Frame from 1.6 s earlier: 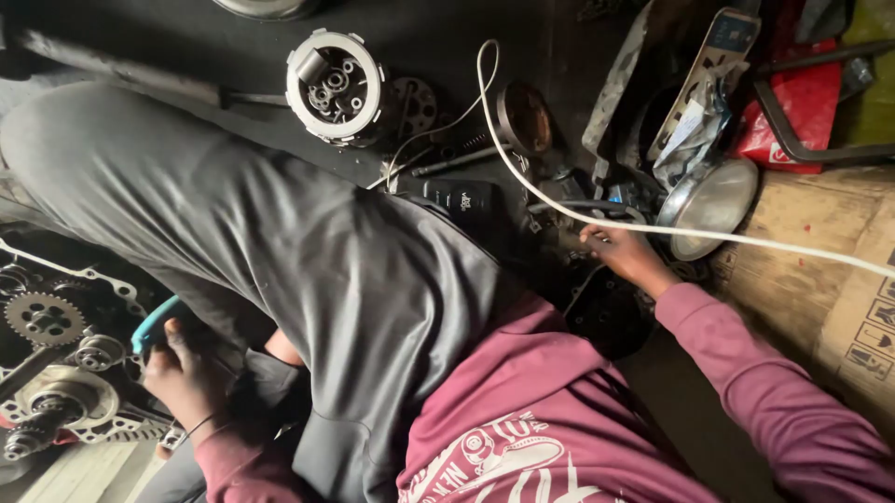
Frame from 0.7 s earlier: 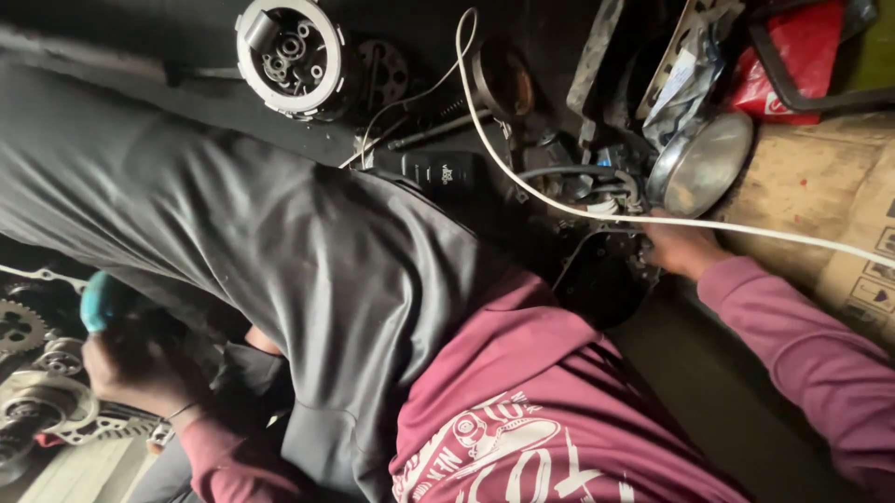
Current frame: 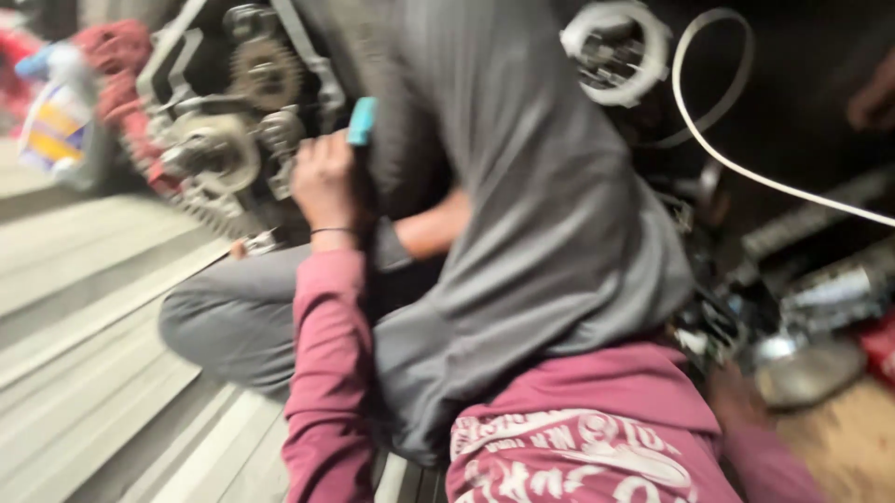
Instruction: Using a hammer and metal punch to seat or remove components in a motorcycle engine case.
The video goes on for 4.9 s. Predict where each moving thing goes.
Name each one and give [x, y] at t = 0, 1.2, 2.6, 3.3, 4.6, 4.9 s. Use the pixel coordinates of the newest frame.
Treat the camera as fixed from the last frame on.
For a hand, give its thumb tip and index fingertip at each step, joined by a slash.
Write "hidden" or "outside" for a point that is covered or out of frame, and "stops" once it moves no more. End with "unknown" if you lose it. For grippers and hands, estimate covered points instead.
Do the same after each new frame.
teal T-handle wrench: [362, 123] [379, 127] outside outside stops
crankcase half with crankshaft and steel gears: [238, 119] [238, 119] [238, 119] [238, 119] [223, 132] [217, 131]
left hand: [348, 151]/[349, 139] [353, 150]/[349, 143] [239, 151]/[208, 136] [248, 153]/[213, 133] [244, 161]/[220, 151] [244, 160]/[227, 155]
right hand: [697, 381]/[708, 369] [639, 287]/[635, 276] outside outside [214, 58]/[159, 24] [171, 38]/[138, 17]

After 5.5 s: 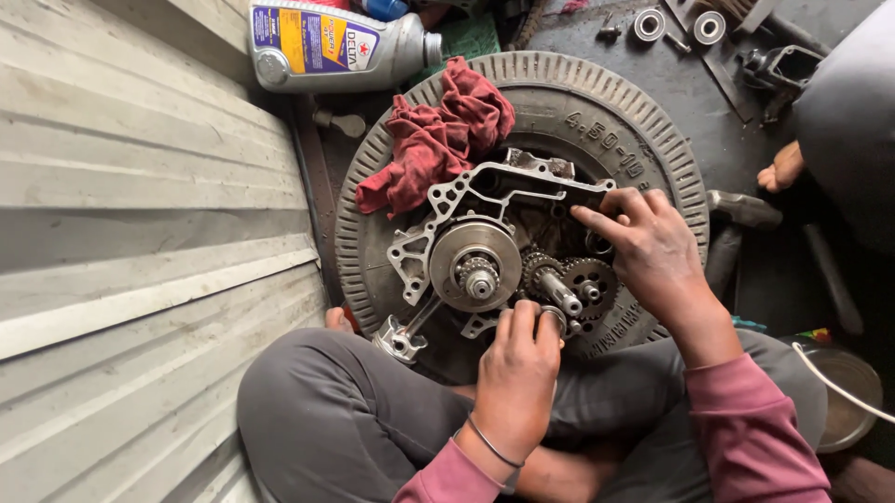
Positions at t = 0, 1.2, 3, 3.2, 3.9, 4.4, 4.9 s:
crankcase half with crankshaft and steel gears: [510, 251] [516, 257] [539, 265] [561, 269] [517, 254] [525, 244] [529, 275]
left hand: [556, 340]/[549, 325] [562, 343]/[550, 330] outside outside [435, 8]/outside outside outside
right hand: [623, 230]/[577, 209] [621, 211]/[610, 200] [604, 208]/[609, 200] [604, 209]/[610, 198] [593, 206]/[598, 198] stops

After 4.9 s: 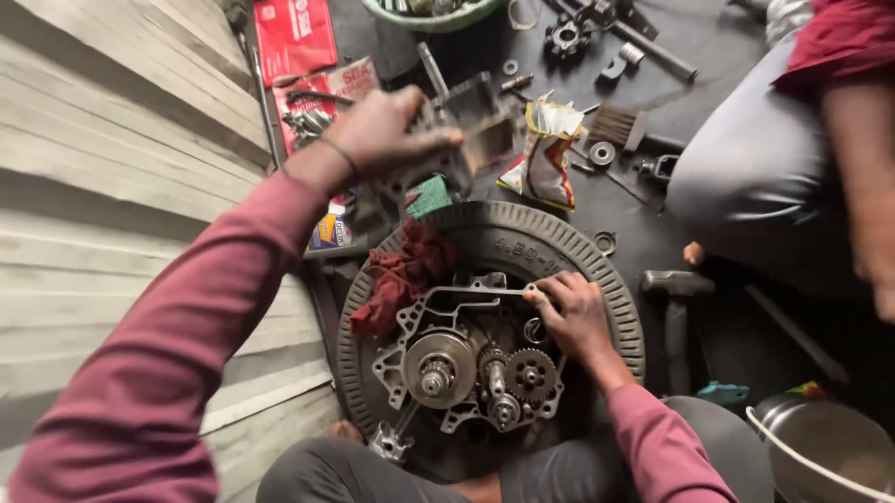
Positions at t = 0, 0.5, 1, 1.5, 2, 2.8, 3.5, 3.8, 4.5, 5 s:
crankcase half with green gear: [436, 147] [450, 230] [428, 255] [433, 249] [438, 239] [485, 370] [492, 355] [492, 354] [484, 351] [498, 343]
crankcase half with crankshaft and steel gears: [468, 356] [455, 371] [455, 371] [455, 371] [455, 371] hidden hidden hidden hidden hidden
left hand: [459, 139]/[411, 120] [464, 290]/[439, 229] [433, 356]/[414, 289] [418, 340]/[401, 290] [364, 289]/[375, 283] [387, 411]/[371, 349] [392, 383]/[384, 332] [390, 382]/[382, 330] [390, 369]/[377, 324] [400, 367]/[395, 314]
right hand: [529, 293]/[538, 285] [531, 295]/[540, 288] [544, 213]/[534, 214] [486, 197]/[490, 206] [485, 188]/[495, 194] [554, 384]/[559, 313] [564, 361]/[579, 300] [559, 363]/[574, 306] [555, 358]/[564, 307] [567, 352]/[585, 294]

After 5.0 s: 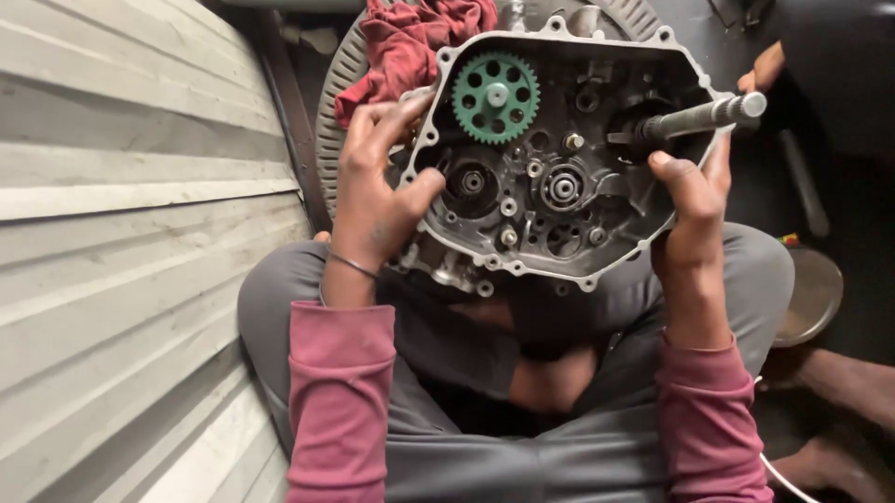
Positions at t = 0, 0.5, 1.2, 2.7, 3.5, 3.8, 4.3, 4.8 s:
crankcase half with green gear: [559, 156] [542, 156] [546, 161] [548, 170] stops
left hand: [430, 175]/[427, 96] [449, 136]/[401, 95] [436, 150]/[419, 113] [434, 155]/[417, 134] [430, 158]/[414, 142] [437, 155]/[418, 144] [433, 160]/[419, 144] [422, 161]/[414, 143]
right hand: [660, 168]/[694, 94] [643, 198]/[682, 156] [647, 189]/[663, 149] [637, 192]/[658, 150] [647, 192]/[667, 139] [632, 183]/[653, 130] [634, 179]/[653, 131] [628, 188]/[640, 159]

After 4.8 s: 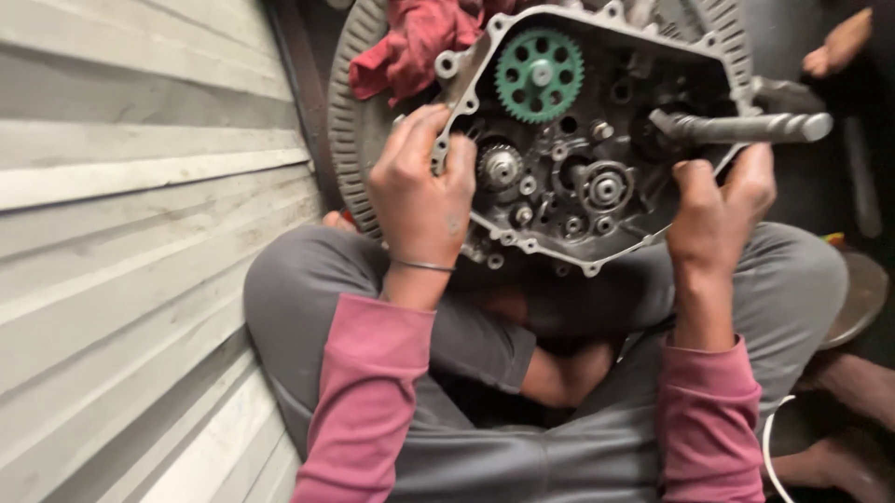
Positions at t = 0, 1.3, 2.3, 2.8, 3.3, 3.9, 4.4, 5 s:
crankcase half with green gear: [594, 137] [636, 166] [640, 102] [652, 96] [675, 130] [660, 129] [653, 110] [612, 136]
short sledge hammer: [786, 96] [828, 133] hidden hidden [822, 33] outside [835, 93] [836, 261]
left hand: [454, 133]/[446, 111] [523, 152]/[512, 120] [618, 146]/[562, 58] [708, 222]/[757, 110] [737, 244]/[802, 132] [731, 246]/[770, 131] [725, 227]/[738, 125] [660, 165]/[616, 107]
right hand: [692, 166]/[712, 132] [778, 154]/[813, 164] unknown

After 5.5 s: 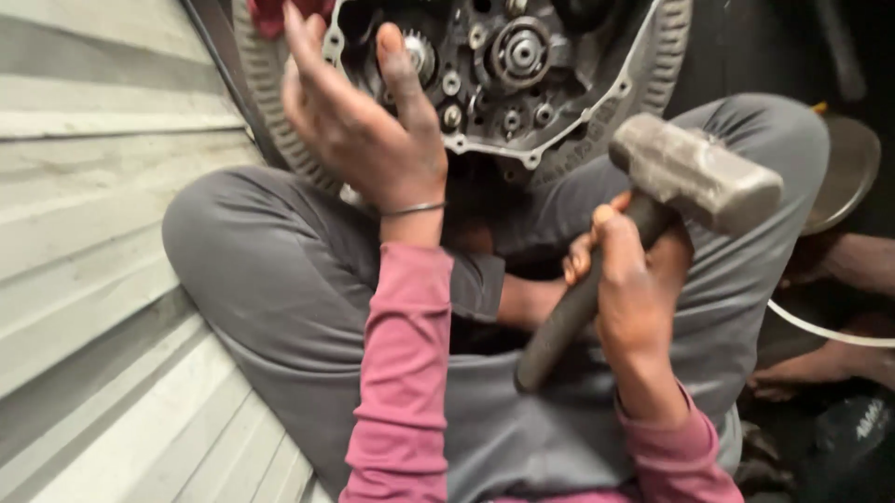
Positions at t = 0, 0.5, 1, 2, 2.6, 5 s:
crankcase half with green gear: [482, 56] [499, 57] [493, 45] [482, 30] outside outside
short sledge hammer: [678, 193] [656, 149] [637, 151] [531, 205] [672, 332] hidden
left hand: [378, 32]/[283, 5] [362, 39]/[306, 14] [361, 38]/[307, 14] [355, 44]/[314, 14] [400, 27]/outside outside
right hand: [596, 203]/[604, 199] [588, 183]/[589, 189] [582, 177]/[581, 186] [546, 248]/[562, 215] [647, 376]/[643, 366] unknown

